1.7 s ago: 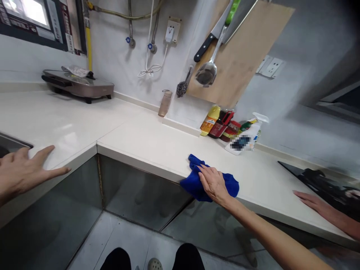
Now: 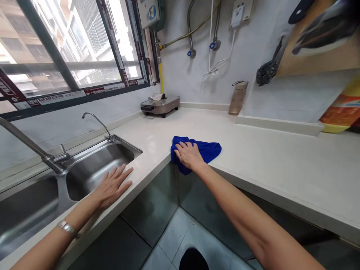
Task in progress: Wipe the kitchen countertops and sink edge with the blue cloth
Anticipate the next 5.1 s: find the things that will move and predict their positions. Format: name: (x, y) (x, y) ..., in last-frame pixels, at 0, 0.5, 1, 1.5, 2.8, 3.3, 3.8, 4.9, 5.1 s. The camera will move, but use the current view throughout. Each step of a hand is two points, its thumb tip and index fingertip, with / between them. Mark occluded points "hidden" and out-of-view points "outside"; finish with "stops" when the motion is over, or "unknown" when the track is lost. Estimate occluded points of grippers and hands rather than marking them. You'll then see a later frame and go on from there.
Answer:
blue cloth: (193, 153) (180, 154) (136, 183) (87, 234) (193, 139) (259, 153) (299, 181) (271, 169) (268, 160)
left hand: (131, 180)/(132, 168) (121, 185)/(125, 174) (118, 179)/(124, 173) unknown
right hand: (176, 150)/(177, 147) (165, 151)/(162, 150) (121, 198)/(119, 192) outside/(57, 259) (182, 133)/(183, 135) (242, 142)/(240, 139) (273, 166)/(262, 158) (254, 155)/(244, 150) (252, 148)/(245, 144)

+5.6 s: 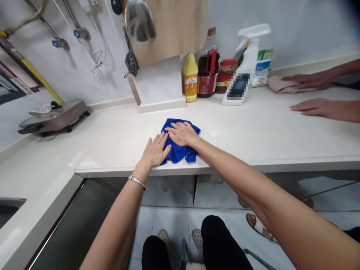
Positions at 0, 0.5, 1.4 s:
blue cloth: (179, 140) (183, 153) (174, 143)
left hand: (170, 146)/(167, 134) (149, 161)/(157, 150) (185, 138)/(174, 129)
right hand: (169, 133)/(166, 129) (189, 137)/(182, 142) (208, 135)/(202, 134)

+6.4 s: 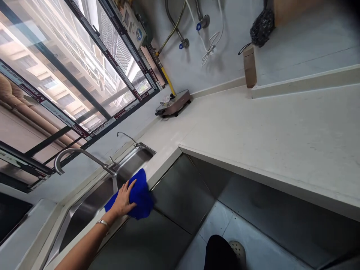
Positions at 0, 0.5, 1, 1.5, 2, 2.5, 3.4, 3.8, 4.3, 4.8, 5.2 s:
blue cloth: (133, 197) (164, 154) (190, 132) (252, 136) (306, 160) (222, 148) (262, 110) outside outside outside (268, 128)
left hand: (134, 203)/(136, 179) (165, 152)/(165, 147) (202, 126)/(194, 123) (279, 133)/(262, 118) (350, 167)/(337, 138) (233, 152)/(240, 138) (296, 103)/(277, 96) outside (336, 164)/(342, 127) (158, 174)/(161, 161) (159, 179)/(162, 163)

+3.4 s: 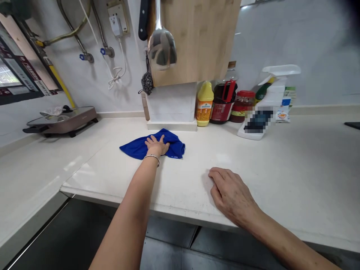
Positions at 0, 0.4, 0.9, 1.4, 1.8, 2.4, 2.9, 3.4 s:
blue cloth: (155, 146) (195, 149) (202, 174) (202, 169) (158, 161) (59, 195) (45, 181) (106, 148)
left hand: (169, 143)/(161, 136) (207, 152)/(203, 141) (185, 195)/(185, 166) outside outside/(3, 248) outside/(1, 252) outside outside
right hand: (216, 186)/(208, 180) (219, 183)/(208, 173) (220, 175)/(213, 164) (184, 160)/(201, 156) (142, 158)/(150, 151) (28, 207)/(46, 186) (15, 192)/(25, 181) (90, 149)/(97, 143)

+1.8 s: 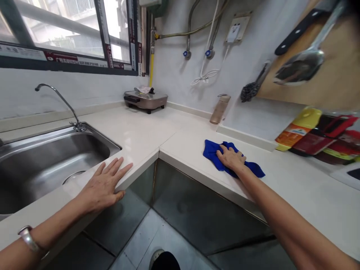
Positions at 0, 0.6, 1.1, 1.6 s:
blue cloth: (231, 158) (152, 149) (137, 135) (176, 129)
right hand: (217, 150)/(221, 147) (136, 147)/(141, 139) (123, 134)/(125, 129) (166, 125)/(169, 122)

